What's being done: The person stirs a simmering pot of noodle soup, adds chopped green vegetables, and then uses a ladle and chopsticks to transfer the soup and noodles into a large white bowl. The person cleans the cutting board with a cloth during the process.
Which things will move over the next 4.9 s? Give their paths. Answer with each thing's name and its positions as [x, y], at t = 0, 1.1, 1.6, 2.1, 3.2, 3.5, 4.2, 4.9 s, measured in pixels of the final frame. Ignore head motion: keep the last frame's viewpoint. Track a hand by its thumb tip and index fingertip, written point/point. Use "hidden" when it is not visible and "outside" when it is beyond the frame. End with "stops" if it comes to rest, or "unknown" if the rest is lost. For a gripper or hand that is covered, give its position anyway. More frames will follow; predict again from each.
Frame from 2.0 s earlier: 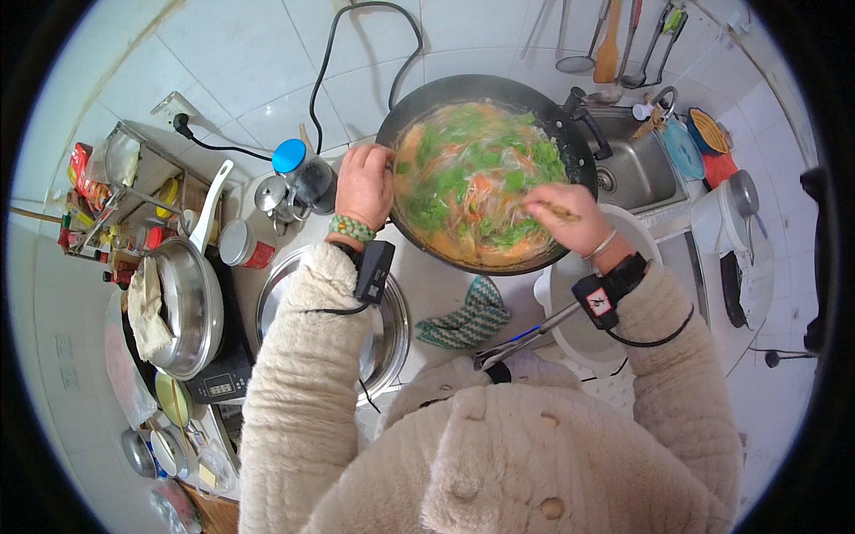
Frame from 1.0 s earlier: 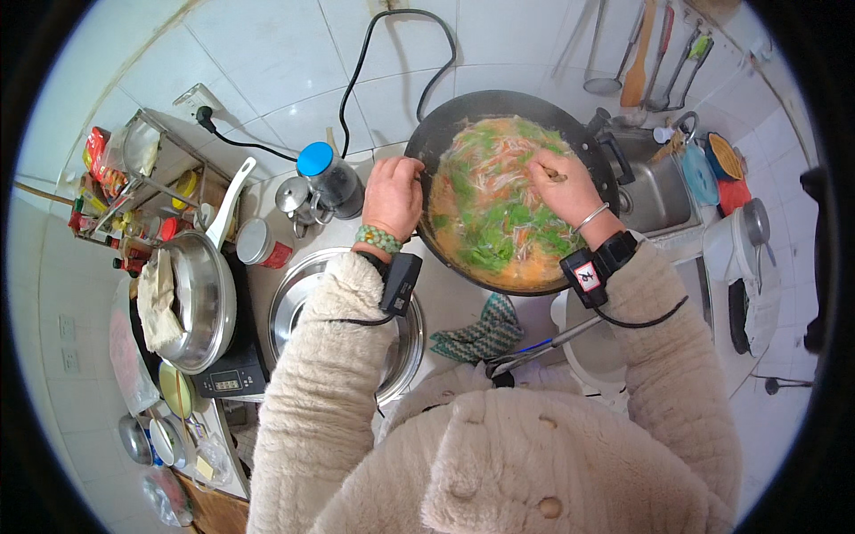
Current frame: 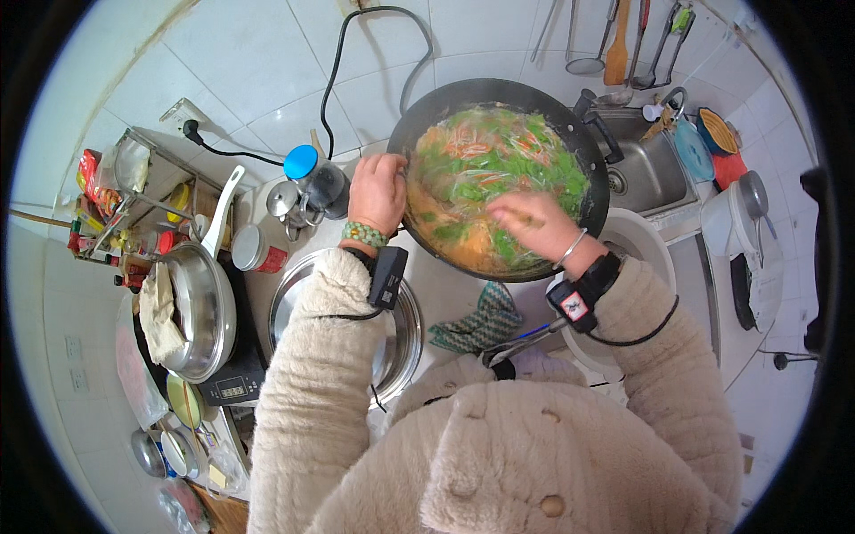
pair of wooden chopsticks: [505, 214] [528, 165] [543, 146] [538, 123] [520, 187] [512, 206] [606, 193] [517, 188]
left hand: [395, 175]/[401, 164] [393, 173]/[397, 161] [393, 176]/[397, 160] [392, 174]/[396, 162] [389, 172]/[394, 158] [391, 172]/[392, 158] [394, 167]/[380, 140] [395, 167]/[385, 146]
right hand: [504, 214]/[497, 206] [556, 145]/[538, 154] [534, 138]/[532, 144] [552, 119]/[544, 127] [519, 167]/[513, 176] [522, 198]/[514, 201] [610, 194]/[605, 196] [510, 171]/[506, 179]

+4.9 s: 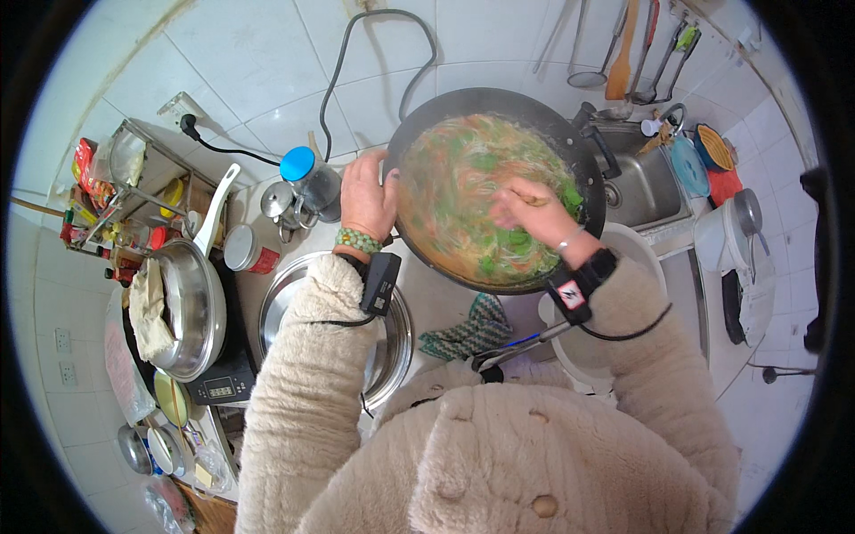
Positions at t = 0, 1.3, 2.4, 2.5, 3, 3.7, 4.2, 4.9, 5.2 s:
pair of wooden chopsticks: [514, 200] [510, 199] [535, 190] [545, 133] [570, 149] [557, 190] [566, 189] [517, 209] [537, 215]
right hand: [509, 182]/[504, 191] [506, 180]/[503, 189] [538, 168]/[538, 174] [546, 134]/[543, 138] [578, 146]/[574, 156] [581, 176]/[570, 182] [583, 188]/[575, 191] [516, 200]/[508, 202] [531, 222]/[529, 218]

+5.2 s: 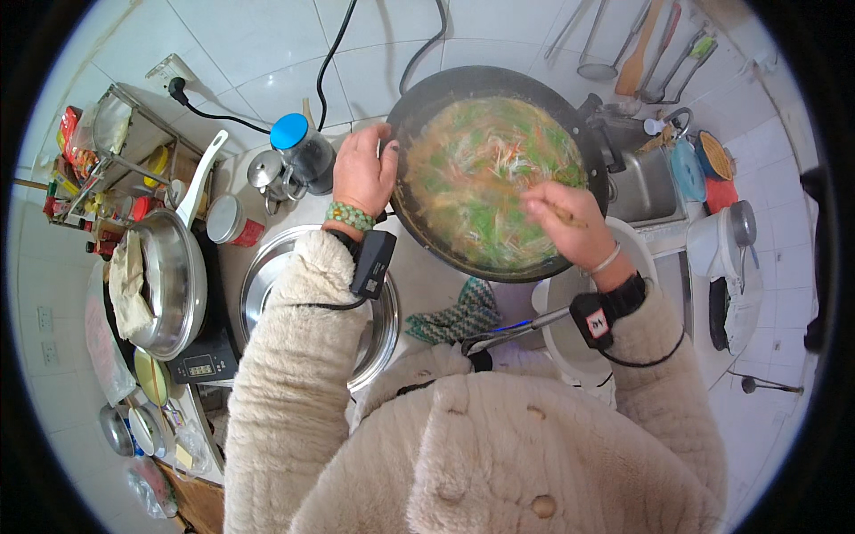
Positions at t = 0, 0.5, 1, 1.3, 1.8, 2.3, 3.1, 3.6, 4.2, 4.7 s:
pair of wooden chopsticks: [541, 203] [541, 266] [588, 198] [528, 169] [517, 187] [475, 183] [561, 134] [509, 107] [514, 124] [533, 166]
right hand: [534, 209]/[533, 205] [554, 263]/[552, 253] [599, 190]/[593, 192] [548, 165]/[537, 164] [519, 187]/[516, 184] [489, 184]/[487, 181] [561, 131]/[560, 142] [520, 106]/[516, 109] [506, 114]/[508, 120] [536, 164]/[535, 167]

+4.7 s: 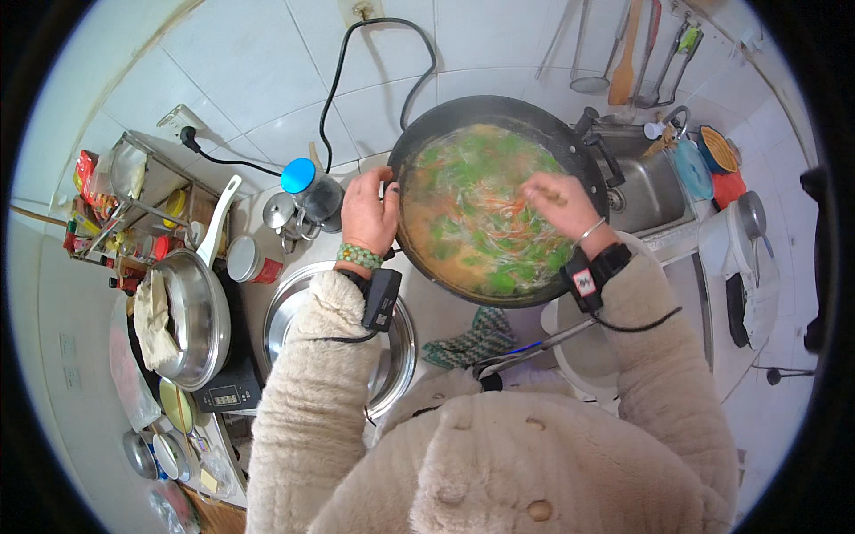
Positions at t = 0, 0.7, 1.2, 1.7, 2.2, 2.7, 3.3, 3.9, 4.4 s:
pair of wooden chopsticks: [532, 191] [535, 221] [520, 236] [581, 229] [544, 216] [561, 212] [577, 244] [581, 225] [567, 226]
right hand: [534, 189]/[534, 191] [546, 211]/[537, 212] [533, 233]/[528, 233] [596, 208]/[588, 216] [536, 215]/[536, 215] [567, 208]/[560, 208] [579, 237]/[573, 237] [591, 221]/[586, 225] [574, 222]/[570, 222]

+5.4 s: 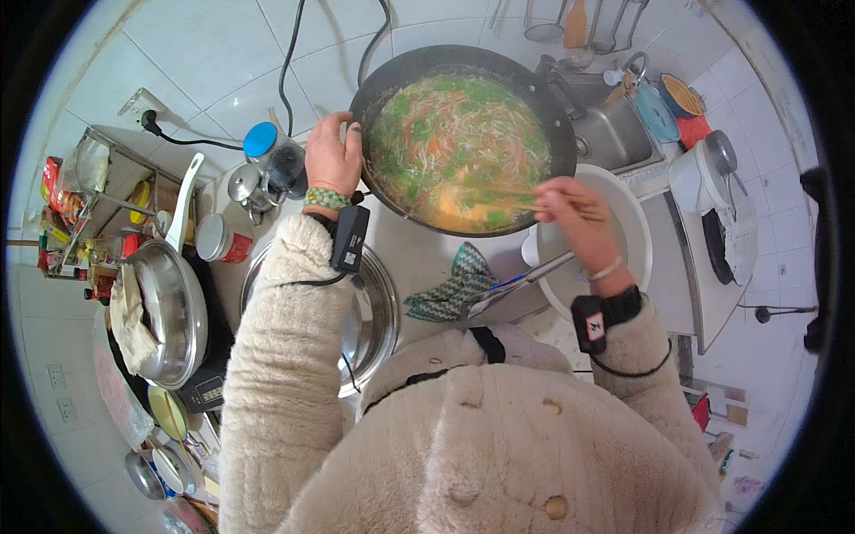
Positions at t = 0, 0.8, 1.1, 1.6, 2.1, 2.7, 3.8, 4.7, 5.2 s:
pair of wooden chopsticks: [532, 199] [580, 202] [533, 169] [473, 132] [477, 131] [547, 131] [535, 170] [518, 162] [535, 156]
left hand: [353, 127]/[347, 117] [498, 304]/[499, 280] [505, 305]/[506, 277] [480, 297]/[483, 268] [449, 283]/[452, 252] [437, 277]/[436, 252] [439, 284]/[438, 263] [435, 288]/[433, 269] [435, 288]/[433, 269]
right hand: [556, 187]/[544, 188] [578, 202]/[577, 196] [530, 173]/[533, 172] [473, 132]/[472, 131] [478, 128]/[480, 125] [555, 136]/[554, 134] [529, 157]/[527, 159] [538, 151]/[529, 152] [564, 147]/[553, 148]

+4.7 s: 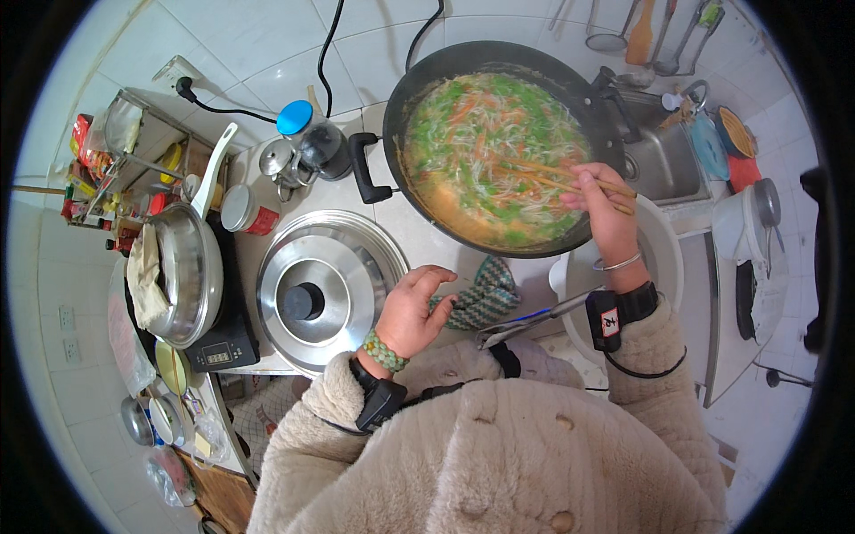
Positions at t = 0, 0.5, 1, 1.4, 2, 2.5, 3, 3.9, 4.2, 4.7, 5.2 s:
pair of wooden chopsticks: [561, 180] [580, 177] [647, 229] [698, 449] [725, 463] [718, 381] [725, 327] [705, 376] [702, 377] [700, 361] [693, 340]
left hand: [452, 299]/[453, 278] [452, 298]/[453, 278] [474, 302]/[478, 281] [511, 317]/[517, 293] [524, 329]/[531, 303] [519, 329]/[531, 303] [481, 280]/[483, 273] [522, 229]/[529, 236] [525, 225]/[529, 234] [522, 225]/[523, 239] [538, 331]/[535, 313]
right hand: [584, 172]/[574, 171] [612, 174]/[600, 172] [721, 247]/[702, 242] [779, 385]/[767, 389] [779, 409]/[770, 412] [765, 384]/[756, 382] [752, 366]/[748, 359] [734, 418]/[729, 410] [731, 417]/[729, 407] [734, 398]/[729, 387] [728, 374]/[724, 360]

